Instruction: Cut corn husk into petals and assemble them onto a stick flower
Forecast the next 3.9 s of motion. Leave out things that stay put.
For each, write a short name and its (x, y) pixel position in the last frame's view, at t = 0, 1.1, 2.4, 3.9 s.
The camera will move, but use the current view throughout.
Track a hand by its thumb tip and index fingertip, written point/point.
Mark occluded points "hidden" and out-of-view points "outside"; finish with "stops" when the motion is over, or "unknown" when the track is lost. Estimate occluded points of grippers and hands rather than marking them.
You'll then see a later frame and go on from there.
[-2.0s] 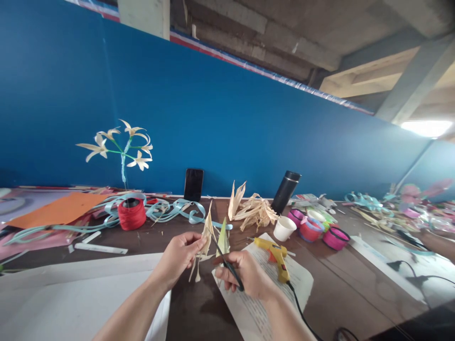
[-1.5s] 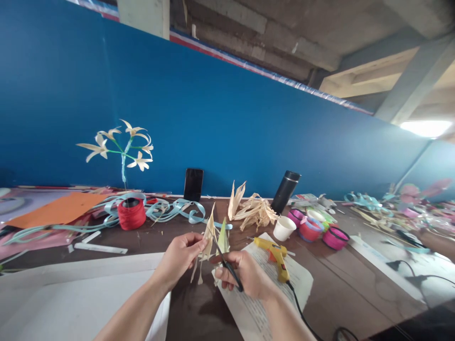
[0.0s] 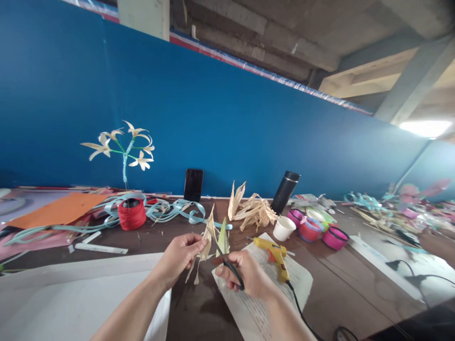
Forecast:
right hand: (217, 269)/(219, 275) (216, 272)/(212, 264) (216, 278)/(210, 270) (214, 278)/(210, 271)

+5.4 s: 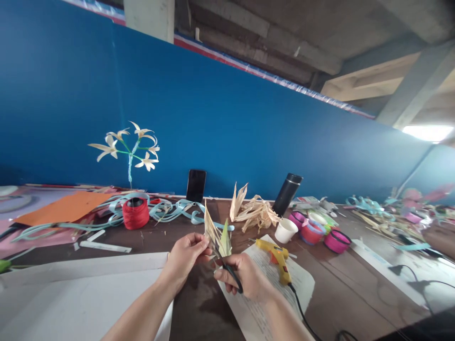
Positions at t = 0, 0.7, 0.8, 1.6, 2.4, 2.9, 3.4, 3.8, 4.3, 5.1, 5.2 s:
right hand: (216, 275)/(214, 275) (216, 273)/(214, 274) (215, 273)/(214, 272) (217, 271)/(216, 274) (215, 273)/(211, 266) (215, 273)/(212, 269) (214, 273)/(211, 265) (215, 272)/(212, 267) (215, 272)/(213, 270) (214, 271)/(216, 274) (214, 272)/(217, 275)

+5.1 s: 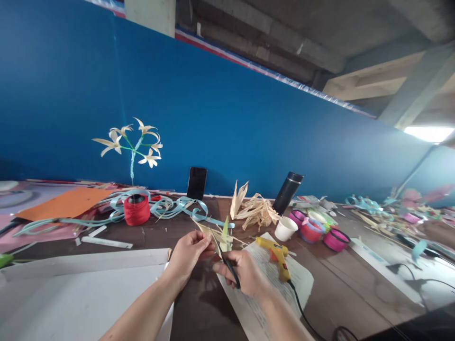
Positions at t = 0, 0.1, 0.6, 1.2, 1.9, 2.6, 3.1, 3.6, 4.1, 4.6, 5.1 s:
pale dried corn husk piece: (207, 232) (207, 232) (207, 233) (207, 234) (205, 231) (199, 225) (205, 227) stops
left hand: (214, 236)/(210, 241) (214, 236)/(210, 241) (216, 239)/(211, 243) (216, 240)/(211, 243) (208, 232)/(201, 235) (200, 226)/(197, 225) (203, 228)/(204, 231) (205, 232)/(207, 236) stops
right hand: (215, 267)/(217, 271) (215, 268)/(218, 272) (215, 266)/(216, 268) (215, 264)/(218, 272) (221, 263)/(218, 261) (222, 281)/(218, 282) (221, 274)/(217, 275) (222, 273)/(217, 272) stops

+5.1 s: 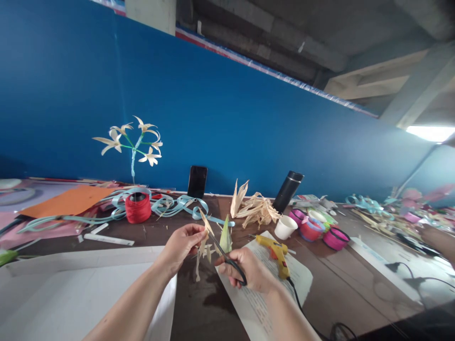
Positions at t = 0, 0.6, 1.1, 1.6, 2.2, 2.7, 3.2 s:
black-handled scissors: (226, 259) (238, 244) (242, 238) (243, 237) (240, 237) (221, 239) (248, 242)
pale dried corn husk piece: (207, 227) (195, 220) (199, 222) (209, 198) (224, 214) (217, 212) (217, 212)
left hand: (207, 231)/(206, 232) (196, 222)/(194, 224) (202, 225)/(200, 228) (215, 199)/(210, 199) (230, 214)/(224, 213) (228, 236)/(225, 245) (241, 236)/(239, 230)
right hand: (221, 268)/(218, 268) (235, 252)/(226, 250) (235, 238)/(234, 232) (238, 243)/(239, 232) (243, 239)/(245, 236) (229, 259)/(227, 242) (257, 258)/(251, 244)

